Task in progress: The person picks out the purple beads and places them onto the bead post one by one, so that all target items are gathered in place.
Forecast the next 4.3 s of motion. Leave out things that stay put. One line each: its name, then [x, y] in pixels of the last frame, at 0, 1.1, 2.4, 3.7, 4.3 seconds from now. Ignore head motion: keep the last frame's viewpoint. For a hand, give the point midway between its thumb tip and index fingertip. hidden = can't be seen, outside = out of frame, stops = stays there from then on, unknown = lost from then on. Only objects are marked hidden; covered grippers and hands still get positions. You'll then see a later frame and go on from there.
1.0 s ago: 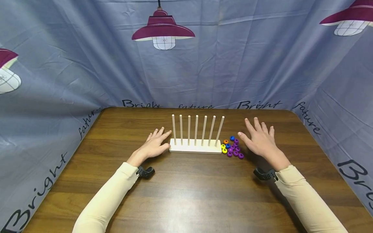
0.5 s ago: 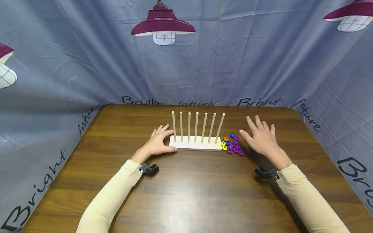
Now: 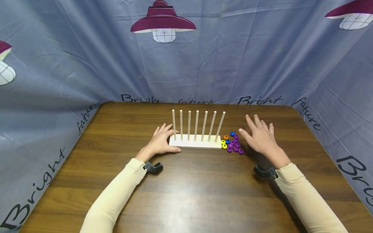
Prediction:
right hand: [247, 122] [250, 126] [247, 137] [243, 153] [243, 153]

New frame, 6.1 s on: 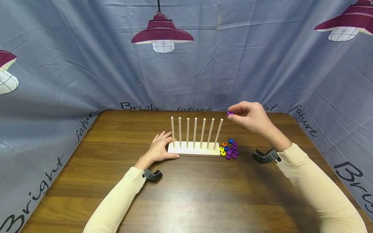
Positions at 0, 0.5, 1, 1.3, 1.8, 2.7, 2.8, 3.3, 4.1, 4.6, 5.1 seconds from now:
purple bead: [230, 113] [209, 111] [187, 114] [180, 114] [175, 114] [172, 117] [172, 117] [172, 119] [173, 147] stops
right hand: [232, 114] [212, 112] [189, 115] [183, 115] [177, 115] [174, 117] [174, 118] [174, 118] [177, 115] [213, 108] [239, 124]

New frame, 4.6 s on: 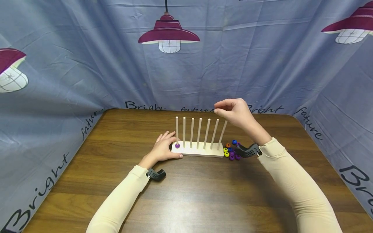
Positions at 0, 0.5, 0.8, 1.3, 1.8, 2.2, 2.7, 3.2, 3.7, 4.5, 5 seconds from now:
right hand: [218, 109] [243, 125] [249, 135] [249, 146] [247, 151] stops

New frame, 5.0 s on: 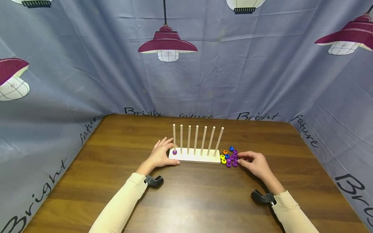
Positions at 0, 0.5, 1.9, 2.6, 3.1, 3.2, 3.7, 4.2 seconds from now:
purple bead: [237, 160] [237, 160] [236, 160] [236, 160] [236, 161] [237, 160] [238, 158] [238, 147]
right hand: [242, 159] [242, 159] [241, 161] [241, 161] [240, 161] [241, 161] [243, 158] [242, 147]

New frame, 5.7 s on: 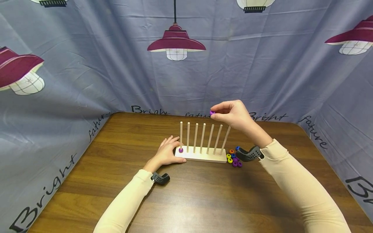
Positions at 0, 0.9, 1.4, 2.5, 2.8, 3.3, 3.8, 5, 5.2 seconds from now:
purple bead: [212, 113] [183, 116] [182, 119] [182, 123] [182, 129] [181, 147] stops
right hand: [215, 114] [185, 117] [184, 119] [184, 123] [185, 123] [185, 123] [186, 121] [243, 138] [245, 145]

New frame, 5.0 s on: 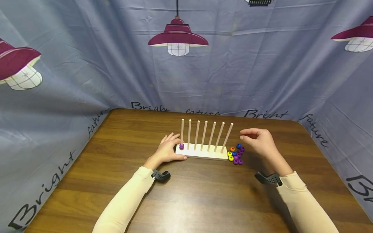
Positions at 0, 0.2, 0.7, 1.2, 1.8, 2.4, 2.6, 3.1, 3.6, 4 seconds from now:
right hand: [245, 136] [247, 143] [252, 148] [253, 150] [250, 148] [249, 148] stops

